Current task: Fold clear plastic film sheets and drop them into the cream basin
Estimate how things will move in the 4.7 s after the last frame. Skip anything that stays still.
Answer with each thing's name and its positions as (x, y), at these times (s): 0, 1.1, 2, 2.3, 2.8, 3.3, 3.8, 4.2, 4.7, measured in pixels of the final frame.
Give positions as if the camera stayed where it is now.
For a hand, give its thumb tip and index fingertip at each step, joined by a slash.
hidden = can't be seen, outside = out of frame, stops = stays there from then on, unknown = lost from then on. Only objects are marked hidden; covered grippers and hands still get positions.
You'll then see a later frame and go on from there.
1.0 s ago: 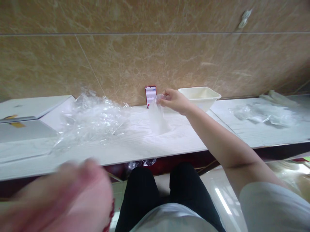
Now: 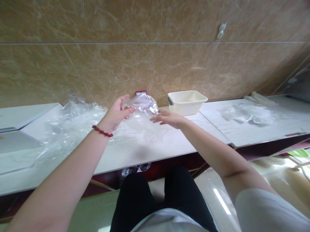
clear plastic film sheet: (144, 115) (146, 112) (151, 134) (147, 134) (150, 132) (148, 131) stops
left hand: (135, 110)/(130, 97) (138, 108)/(134, 107) (136, 143)/(141, 140) (133, 132)/(132, 129) (152, 139)/(150, 130) (138, 136)/(134, 129) (133, 133)/(130, 131) (135, 130)/(134, 130) (138, 128)/(133, 124)
right hand: (154, 119)/(153, 115) (156, 104)/(157, 103) (163, 148)/(158, 140) (157, 132)/(155, 128) (150, 131)/(150, 124) (156, 124)/(157, 116) (144, 134)/(147, 127) (142, 140)/(144, 131) (141, 131)/(140, 124)

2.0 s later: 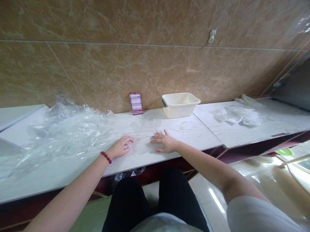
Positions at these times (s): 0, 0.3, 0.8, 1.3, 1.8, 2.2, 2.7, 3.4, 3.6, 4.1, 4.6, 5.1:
left hand: (128, 147)/(133, 143) (125, 135)/(125, 132) (145, 141)/(143, 132) (131, 139)/(127, 132) (126, 136)/(123, 134) (127, 133)/(127, 132) (131, 131)/(126, 126) (129, 128)/(128, 127) (129, 128)/(128, 128) (128, 128)/(129, 128) (128, 128)/(129, 128) (129, 128)/(126, 125)
right hand: (156, 151)/(151, 143) (150, 134)/(148, 130) (143, 134)/(143, 126) (150, 126)/(151, 118) (137, 136)/(140, 129) (134, 144)/(137, 134) (134, 134)/(133, 126) (144, 118)/(141, 109) (147, 113)/(142, 103) (145, 108)/(140, 100) (144, 108)/(140, 101) (135, 128)/(133, 124)

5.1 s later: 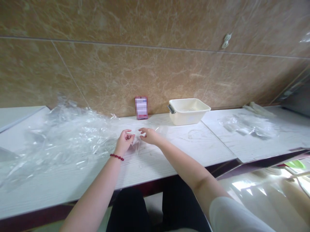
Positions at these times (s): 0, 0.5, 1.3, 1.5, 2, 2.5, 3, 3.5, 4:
clear plastic film sheet: (147, 142) (147, 144) (149, 146) (150, 147) (152, 146) (151, 147) (152, 146) (152, 144) (157, 141)
left hand: (135, 136)/(131, 132) (139, 137)/(135, 131) (138, 143)/(138, 142) (139, 148)/(140, 143) (142, 150)/(142, 142) (141, 152)/(141, 142) (140, 156)/(140, 142) (137, 140)/(137, 139) (154, 127)/(154, 128)
right hand: (141, 137)/(139, 131) (142, 143)/(138, 132) (151, 140)/(146, 143) (151, 139)/(146, 142) (152, 137)/(149, 140) (151, 145)/(148, 141) (155, 143)/(151, 138) (168, 127)/(170, 125) (167, 126)/(167, 127)

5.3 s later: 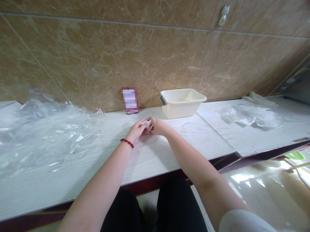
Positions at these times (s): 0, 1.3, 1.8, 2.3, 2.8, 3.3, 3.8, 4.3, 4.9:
clear plastic film sheet: (147, 137) (147, 137) (147, 138) (147, 138) (147, 138) (146, 135) (143, 138) (141, 141) (133, 152)
left hand: (147, 124)/(147, 118) (140, 128)/(141, 127) (139, 128)/(140, 128) (150, 134)/(148, 129) (148, 136)/(146, 130) (134, 128)/(136, 124) (129, 166)/(131, 158) (128, 165)/(130, 164) (116, 178)/(121, 170)
right hand: (152, 132)/(147, 122) (153, 131)/(151, 127) (153, 134)/(149, 128) (153, 135)/(149, 128) (154, 137)/(150, 127) (156, 127)/(154, 120) (158, 118)/(154, 116) (167, 157)/(163, 152) (154, 164)/(143, 154)

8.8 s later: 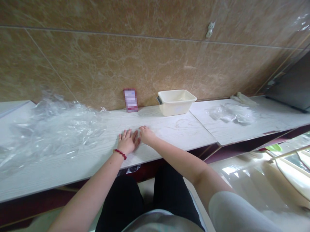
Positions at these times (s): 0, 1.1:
left hand: (139, 138)/(136, 131) (127, 139)/(129, 133)
right hand: (141, 133)/(140, 129) (134, 139)/(136, 130)

